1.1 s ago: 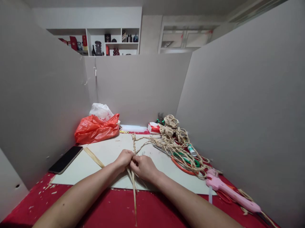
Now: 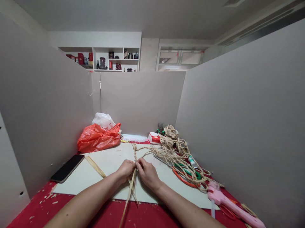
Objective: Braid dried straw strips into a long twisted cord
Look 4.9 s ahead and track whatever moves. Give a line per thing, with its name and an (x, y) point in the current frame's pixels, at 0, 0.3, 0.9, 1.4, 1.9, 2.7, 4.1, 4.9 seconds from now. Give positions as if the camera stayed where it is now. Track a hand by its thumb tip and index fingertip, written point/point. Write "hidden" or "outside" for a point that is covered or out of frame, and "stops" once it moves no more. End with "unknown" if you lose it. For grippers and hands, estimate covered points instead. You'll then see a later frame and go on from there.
right hand: (137, 163)/(137, 166) (137, 163)/(137, 169) (137, 163)/(137, 169) (137, 164)/(138, 170) (137, 164)/(138, 170) (140, 159)/(143, 166) (143, 156)/(143, 162) (141, 157)/(141, 163)

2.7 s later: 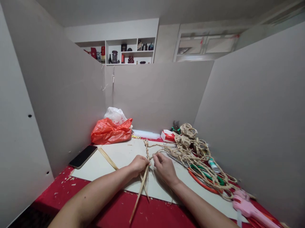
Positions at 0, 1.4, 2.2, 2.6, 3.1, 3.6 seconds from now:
right hand: (153, 155)/(155, 162) (156, 152)/(156, 159) (153, 153)/(153, 159) (153, 154)/(153, 162) (151, 157)/(150, 164) (151, 158)/(149, 165)

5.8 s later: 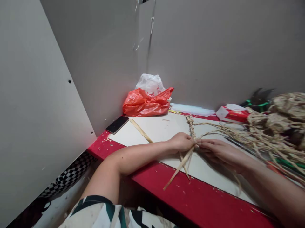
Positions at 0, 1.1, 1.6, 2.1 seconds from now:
right hand: (193, 144)/(197, 148) (195, 139)/(201, 145) (192, 142)/(200, 148) (193, 139)/(204, 145)

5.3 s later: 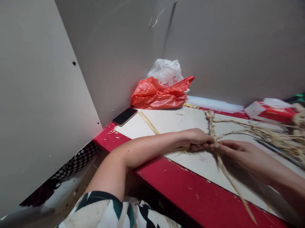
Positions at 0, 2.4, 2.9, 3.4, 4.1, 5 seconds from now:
braided straw cord: (213, 133) hidden (214, 126) (218, 129) (220, 129) (221, 130)
wide flat straw strip: (150, 124) hidden (229, 125) (241, 197) (210, 195) (212, 194)

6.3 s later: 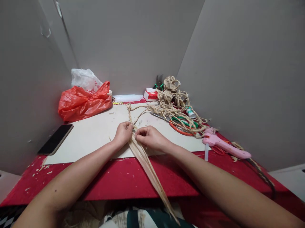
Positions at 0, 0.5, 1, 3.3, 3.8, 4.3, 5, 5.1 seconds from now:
braided straw cord: (131, 120) (131, 119) (131, 119) (130, 119) (126, 114) (128, 117) (129, 120) (130, 120)
wide flat straw strip: (150, 171) (158, 176) (156, 178) (151, 174) (171, 167) (34, 164) stops
narrow straw strip: hidden hidden hidden (142, 133) (141, 133) (135, 147) (146, 157) (139, 157)
right hand: (136, 138)/(137, 142) (135, 138)/(139, 142) (134, 136)/(137, 140) (143, 136)/(155, 139) (127, 141)/(135, 144) (110, 119)/(110, 125) (138, 121)/(135, 123) (138, 127)/(134, 126)

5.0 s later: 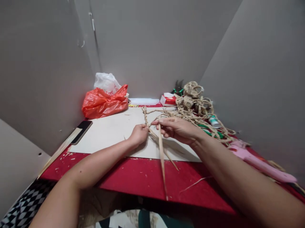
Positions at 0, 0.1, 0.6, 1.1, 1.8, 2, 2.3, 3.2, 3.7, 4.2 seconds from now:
narrow straw strip: (163, 158) (156, 158) (159, 160) (163, 169) (153, 167) (152, 167) (153, 168) (181, 146) (189, 147) (157, 169)
right hand: (157, 123)/(153, 125) (156, 128)/(152, 127) (154, 130)/(155, 130) (151, 137)/(155, 139) (145, 138)/(151, 143) (144, 138)/(149, 143) (148, 135)/(153, 140) (160, 123)/(161, 125) (158, 124)/(160, 126) (152, 136)/(153, 139)

